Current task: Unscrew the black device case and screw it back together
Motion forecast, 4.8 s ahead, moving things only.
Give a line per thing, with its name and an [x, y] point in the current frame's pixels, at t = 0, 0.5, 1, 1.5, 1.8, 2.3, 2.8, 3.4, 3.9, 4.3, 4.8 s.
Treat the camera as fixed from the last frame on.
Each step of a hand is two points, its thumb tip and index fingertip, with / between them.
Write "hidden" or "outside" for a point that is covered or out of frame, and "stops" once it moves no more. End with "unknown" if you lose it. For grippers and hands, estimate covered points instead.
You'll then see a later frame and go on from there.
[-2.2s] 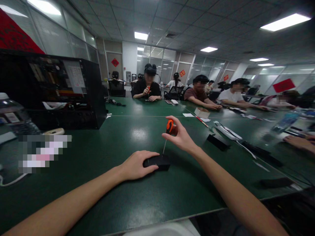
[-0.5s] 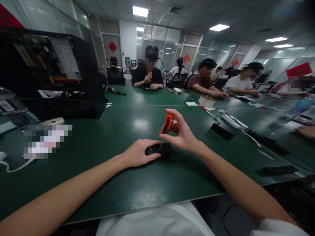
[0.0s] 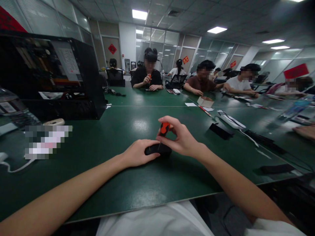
orange and black screwdriver: [163, 132] [176, 128] [174, 128] [176, 125] [173, 126] [173, 127] [174, 127] [167, 131] [176, 127] [170, 131] [167, 129]
black device case: [158, 151] [151, 150] [153, 148] [153, 148] [153, 148] [153, 148] [153, 148] [153, 148] [154, 147] [154, 144] [154, 144]
flat black case cover: [158, 147] [151, 147] [153, 145] [152, 145] [152, 144] [152, 145] [152, 145] [153, 145] [154, 143] [154, 141] [154, 140]
left hand: [159, 155]/[161, 147] [149, 152]/[154, 142] [156, 150]/[155, 143] [156, 151]/[155, 143] [155, 151]/[155, 142] [155, 151]/[155, 143] [156, 150]/[155, 142] [155, 151]/[155, 143] [157, 148]/[155, 141] [157, 147]/[154, 139] [157, 145]/[155, 137]
right hand: [160, 139]/[158, 122] [170, 122]/[176, 120] [172, 118]/[177, 119] [175, 116]/[179, 116] [172, 118]/[176, 118] [171, 117]/[176, 118] [171, 117]/[176, 118] [166, 120]/[167, 122] [178, 114]/[181, 116] [171, 120]/[175, 123] [168, 118]/[171, 121]

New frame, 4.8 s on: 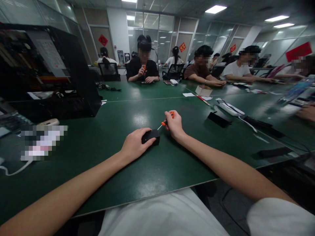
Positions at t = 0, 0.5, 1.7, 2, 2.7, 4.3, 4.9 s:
orange and black screwdriver: [165, 122] [165, 121] [160, 124] [159, 129] [156, 130] [158, 127] [158, 127]
black device case: [152, 138] [148, 139] [149, 140] [148, 141] [147, 141] hidden [246, 143]
flat black case cover: [151, 134] [147, 135] [149, 136] [149, 137] [149, 137] [146, 130] [157, 141]
left hand: [155, 138]/[153, 130] [147, 142]/[145, 134] [150, 144]/[149, 136] [149, 144]/[148, 135] [149, 143]/[148, 134] [142, 129]/[142, 131] [151, 141]/[150, 138]
right hand: [165, 111]/[168, 114] [166, 110]/[170, 113] [159, 115]/[166, 118] [157, 123]/[163, 125] [155, 129]/[159, 135] unknown

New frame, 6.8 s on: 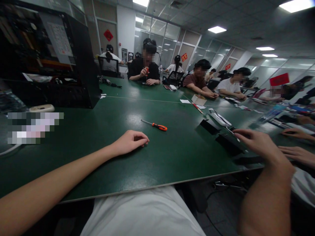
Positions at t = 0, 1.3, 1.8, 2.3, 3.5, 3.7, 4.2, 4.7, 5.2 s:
orange and black screwdriver: [156, 125] [156, 125] [156, 125] [156, 125] [177, 115] [175, 117] [174, 118] [170, 121] [164, 121]
black device case: [210, 127] [210, 128] [178, 131] [146, 148] [158, 144] [157, 145] [157, 145] [156, 146] [153, 145]
left hand: [148, 142]/[149, 144] [149, 142]/[149, 144] [148, 137]/[149, 133] [149, 140]/[151, 137] [155, 149]/[158, 144] [155, 149]/[158, 143] [155, 152]/[159, 139] [154, 152]/[157, 139] [157, 149]/[155, 141]
right hand: [234, 134]/[233, 134] [209, 127]/[214, 128] [184, 133]/[188, 130] [155, 133]/[157, 131] [179, 110]/[178, 112] [176, 112]/[176, 113] [175, 113]/[175, 114] [171, 117]/[170, 116] [164, 118]/[163, 117]

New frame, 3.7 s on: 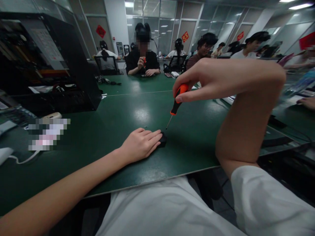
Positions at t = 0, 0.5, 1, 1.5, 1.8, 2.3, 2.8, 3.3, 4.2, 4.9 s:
orange and black screwdriver: [176, 107] [175, 107] [171, 111] [164, 112] [165, 112] [167, 112] [172, 114] [172, 113] [164, 116] [160, 114]
right hand: [175, 101]/[177, 102] [175, 102]/[175, 103] [171, 107]/[171, 107] [163, 109]/[163, 109] [165, 109]/[166, 109] [168, 109]/[166, 109] [175, 109]/[174, 109] [175, 108]/[175, 108] [162, 115]/[156, 117] [161, 114]/[154, 114]

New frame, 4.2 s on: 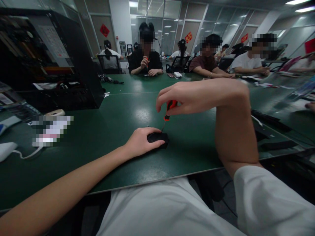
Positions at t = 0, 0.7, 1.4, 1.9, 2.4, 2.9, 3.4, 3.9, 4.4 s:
orange and black screwdriver: [168, 115] [164, 113] [158, 115] stops
left hand: [164, 142]/[162, 133] [160, 142]/[160, 133] [159, 140]/[159, 130] [157, 132]/[160, 131] stops
right hand: [166, 114]/[159, 116] [165, 112]/[158, 112] [160, 113]/[155, 115] [158, 114]/[154, 116] [159, 107]/[158, 110] [160, 112]/[154, 110] [162, 112]/[153, 114] [162, 111]/[154, 117] [162, 113]/[156, 117]

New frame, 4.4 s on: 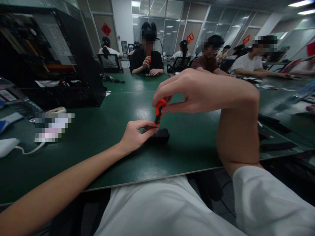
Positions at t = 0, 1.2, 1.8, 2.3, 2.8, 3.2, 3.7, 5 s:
orange and black screwdriver: [158, 116] [165, 117] [181, 112] [181, 112] [190, 127] [189, 118] [183, 123] [177, 123]
left hand: [158, 129]/[158, 129] [163, 138]/[163, 128] stops
right hand: [164, 111]/[157, 116] [171, 113]/[168, 115] [187, 106]/[182, 106] [187, 108]/[182, 107] [193, 130]/[188, 131] [189, 124]/[185, 122] [181, 128]/[183, 129] [172, 130]/[180, 125]

